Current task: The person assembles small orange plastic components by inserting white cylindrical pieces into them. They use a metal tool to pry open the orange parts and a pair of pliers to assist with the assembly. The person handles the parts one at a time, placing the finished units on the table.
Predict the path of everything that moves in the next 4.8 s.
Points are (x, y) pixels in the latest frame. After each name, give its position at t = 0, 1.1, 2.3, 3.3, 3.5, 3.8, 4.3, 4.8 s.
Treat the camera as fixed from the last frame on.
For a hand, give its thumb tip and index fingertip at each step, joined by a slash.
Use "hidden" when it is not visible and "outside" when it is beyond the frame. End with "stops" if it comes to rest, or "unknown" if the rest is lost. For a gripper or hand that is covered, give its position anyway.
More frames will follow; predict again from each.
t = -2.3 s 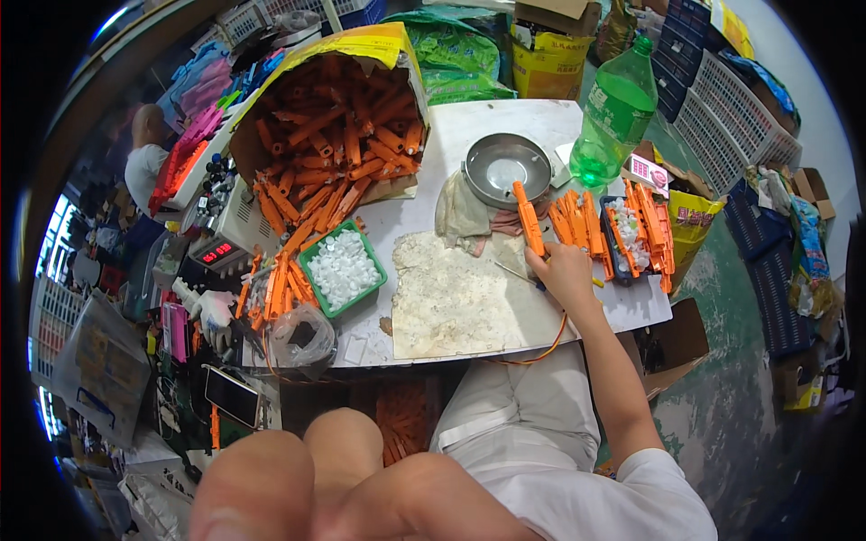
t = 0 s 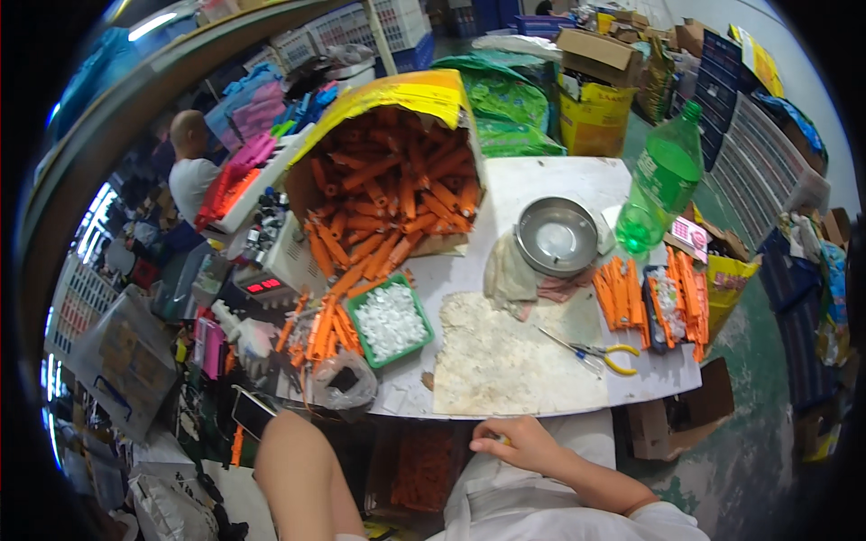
orange plastic component: hidden (368, 254) (517, 348) (517, 381) (511, 394) (508, 410) (509, 421) (515, 423)
thin metal screwdriver: (571, 350) (571, 350) (571, 350) (571, 350) (556, 363) (552, 396) (556, 404) (559, 404)
twisted red and yellow wire: hidden (512, 455) hidden (572, 435) (565, 435) (552, 433) stops
left hand: outside (355, 257)/(375, 254) (533, 366)/(518, 342) (521, 396)/(520, 370) (518, 411)/(514, 381) (514, 429)/(508, 394) (512, 443)/(511, 403) (518, 446)/(519, 408)
right hand: (469, 449)/(476, 440) (512, 437)/(523, 428) (521, 390)/(540, 384) (588, 375)/(599, 365) (564, 369)/(576, 361) (566, 405)/(563, 393) (574, 409)/(565, 406) (573, 418)/(567, 407)

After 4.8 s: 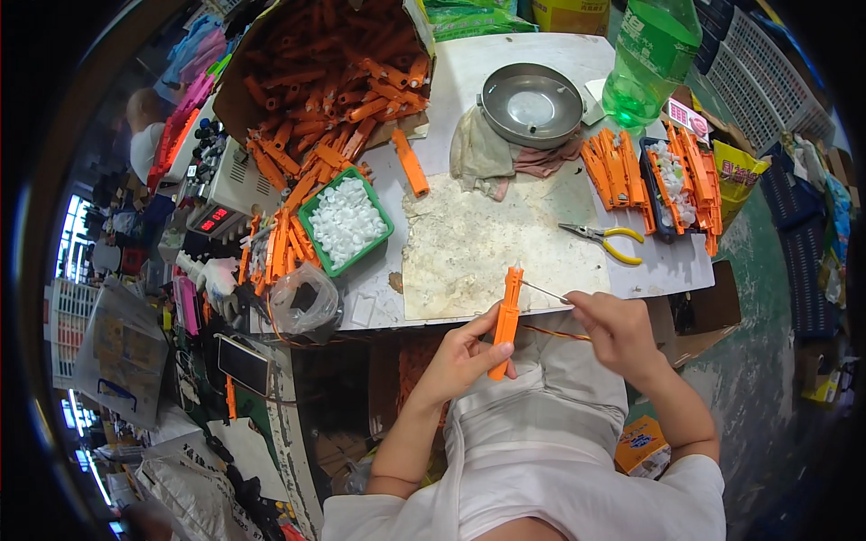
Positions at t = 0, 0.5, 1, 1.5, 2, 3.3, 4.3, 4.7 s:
orange plastic component: (506, 322) (509, 318) (514, 327) (505, 307) (511, 316) (476, 294) (492, 306) (491, 304)
thin metal screwdriver: (552, 295) (556, 323) (557, 331) (554, 344) (550, 350) (525, 291) (541, 314) (544, 316)
twisted red and yellow wire: (558, 333) (552, 332) (554, 332) (556, 332) (572, 336) (537, 329) stops
left hand: (512, 351)/(510, 304) (512, 345)/(503, 298) (517, 354)/(515, 307) (507, 327)/(504, 285) (509, 336)/(508, 292) (475, 313)/(476, 280) (481, 316)/(488, 287) (480, 317)/(487, 290)
right hand: (575, 315)/(567, 302) (582, 331)/(567, 332) (582, 338)/(569, 339) (573, 356)/(565, 350) (571, 366)/(561, 353) (558, 317)/(548, 288) (563, 334)/(559, 312) (567, 334)/(559, 317)

